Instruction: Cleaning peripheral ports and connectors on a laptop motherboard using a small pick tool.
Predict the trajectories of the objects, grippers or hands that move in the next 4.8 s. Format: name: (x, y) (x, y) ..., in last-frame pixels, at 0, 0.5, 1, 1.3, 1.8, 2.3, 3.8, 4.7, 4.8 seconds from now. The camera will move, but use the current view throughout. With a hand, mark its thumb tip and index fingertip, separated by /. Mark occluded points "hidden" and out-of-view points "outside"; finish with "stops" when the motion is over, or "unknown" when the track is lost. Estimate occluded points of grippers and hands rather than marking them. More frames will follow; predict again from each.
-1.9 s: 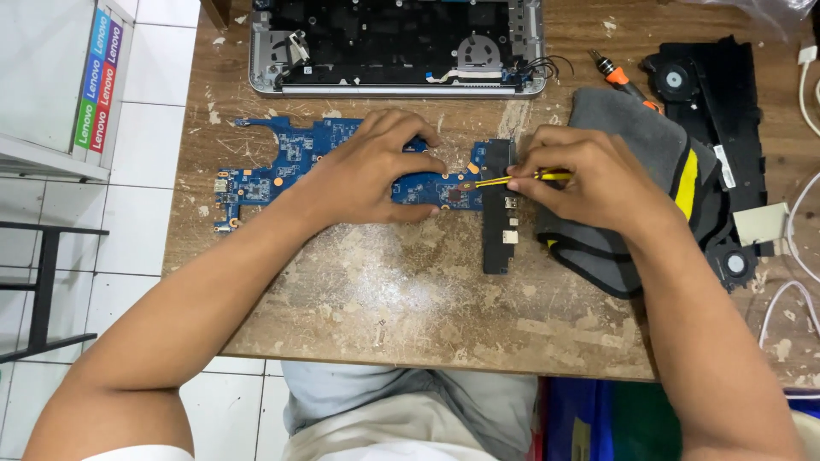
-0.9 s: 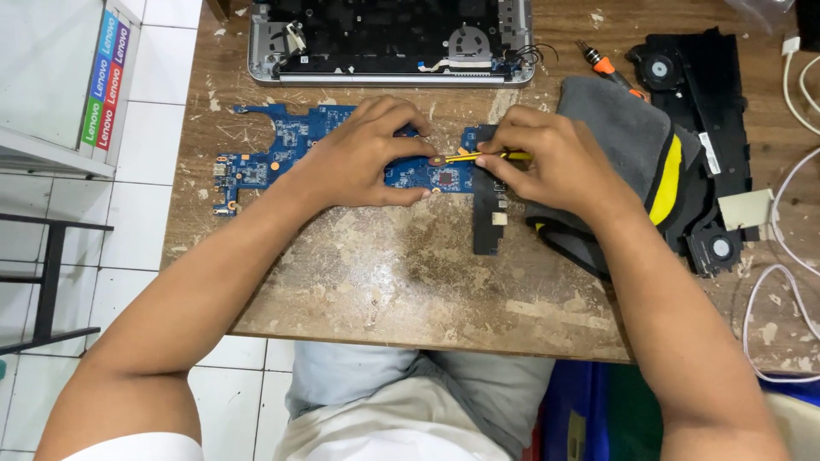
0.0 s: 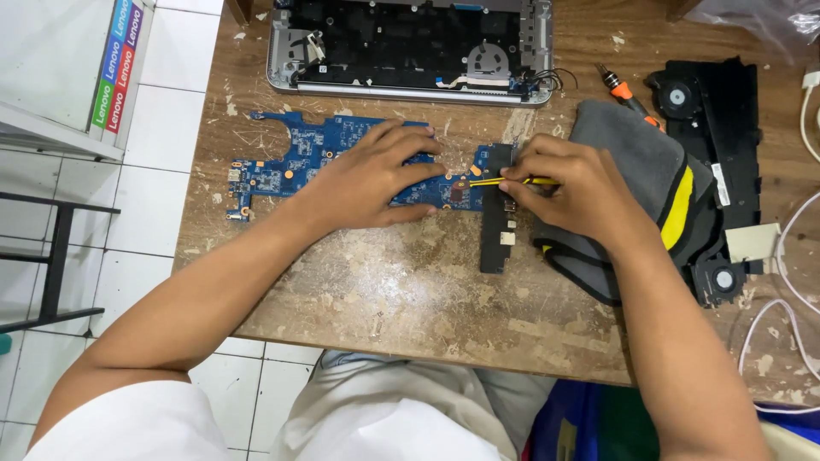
yellow-handled small brush: (512, 181) (517, 184) (510, 176) (510, 185) (505, 185) (502, 184) (512, 173) (537, 151) (531, 159)
blue laptop motherboard: (372, 173) (374, 170) (371, 166) (372, 165) stops
left hand: (434, 214)/(440, 175) (436, 206)/(437, 170) (434, 203)/(435, 164) (435, 202)/(437, 163) (438, 200)/(445, 157) (439, 194)/(444, 153) (440, 188)/(445, 149) (441, 198)/(447, 157) (442, 201)/(446, 162)
right hand: (508, 186)/(509, 184) (507, 189)/(512, 185) (502, 177)/(507, 175) (501, 188)/(510, 187) (496, 189)/(504, 186) (494, 189)/(502, 185) (505, 170)/(518, 174) (531, 154)/(543, 157) (525, 157)/(537, 160)

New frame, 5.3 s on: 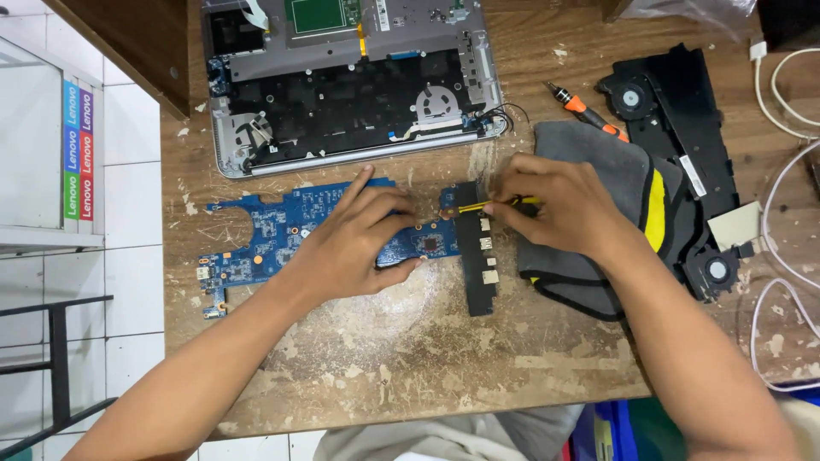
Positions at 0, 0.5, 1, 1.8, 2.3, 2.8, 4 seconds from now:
yellow-handled small brush: (496, 204) (493, 193) (499, 204) (498, 197) (495, 195) (496, 222) (498, 218)
left hand: (421, 263)/(416, 226) (424, 265)/(414, 228) (438, 271)/(416, 226) (452, 262)/(435, 225) (456, 266)/(433, 223) (454, 269)/(431, 224) (436, 263)/(432, 223)
right hand: (487, 206)/(501, 205) (490, 198)/(502, 198) (490, 203)/(507, 202) (487, 197)/(505, 193) (489, 192)/(504, 193) (492, 214)/(507, 217) (494, 224)/(510, 228)

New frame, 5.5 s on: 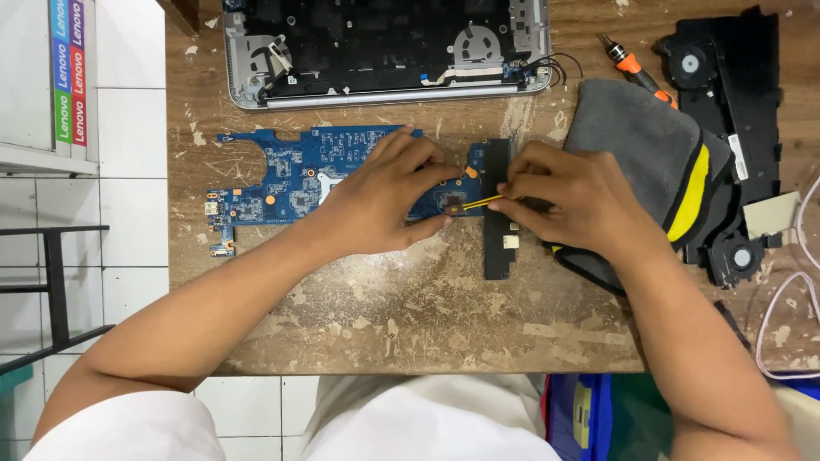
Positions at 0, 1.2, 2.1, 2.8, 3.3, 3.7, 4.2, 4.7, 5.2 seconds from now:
yellow-handled small brush: (504, 197) (532, 119) stops
grey and yellow microfiber cloth: (637, 186) (615, 189) (584, 230) (560, 228) (555, 227) (551, 225) (554, 227) (565, 228) (588, 221)
blue laptop motherboard: (360, 184) (388, 187) (370, 188) (358, 184) (358, 183) (358, 183) (359, 184) (372, 181) (384, 167)
left hand: (450, 222)/(459, 177) (451, 220)/(468, 170) (457, 218)/(467, 174) (450, 220)/(449, 180) (450, 221)/(448, 180) (447, 221)/(446, 180) (447, 221)/(447, 179) (458, 210)/(455, 176) (471, 197)/(475, 151)
right hand: (497, 198)/(518, 203) (567, 125)/(589, 100) (509, 200)/(506, 184) (459, 207)/(454, 199) (459, 207)/(461, 204) (460, 205)/(459, 204) (461, 205)/(460, 209) (486, 191)/(482, 184) (546, 155)/(542, 150)

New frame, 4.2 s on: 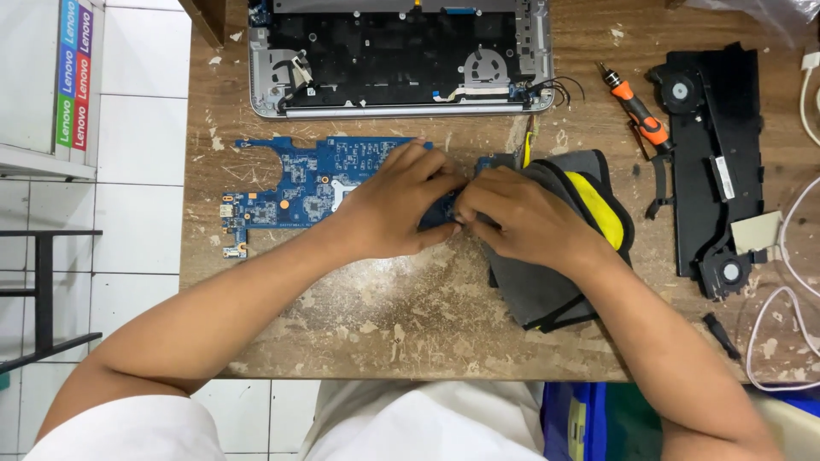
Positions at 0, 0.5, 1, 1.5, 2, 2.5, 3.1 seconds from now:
grey and yellow microfiber cloth: (556, 239) (568, 243) (591, 235) (591, 210) (580, 213) (581, 214) (569, 216)
blue laptop motherboard: (370, 192) (384, 190) (396, 177) (393, 176) (387, 181) stops
left hand: (454, 231)/(455, 190) (465, 220)/(463, 188) (478, 208)/(483, 165) (475, 206)/(474, 159) (462, 205)/(453, 143) (458, 209)/(447, 141) (458, 205)/(450, 175)
right hand: (468, 216)/(468, 219) (494, 202)/(490, 195) (551, 171)/(548, 165) (533, 176)/(526, 168) (491, 191)/(488, 183) (490, 196)/(487, 180) (486, 192)/(476, 174)

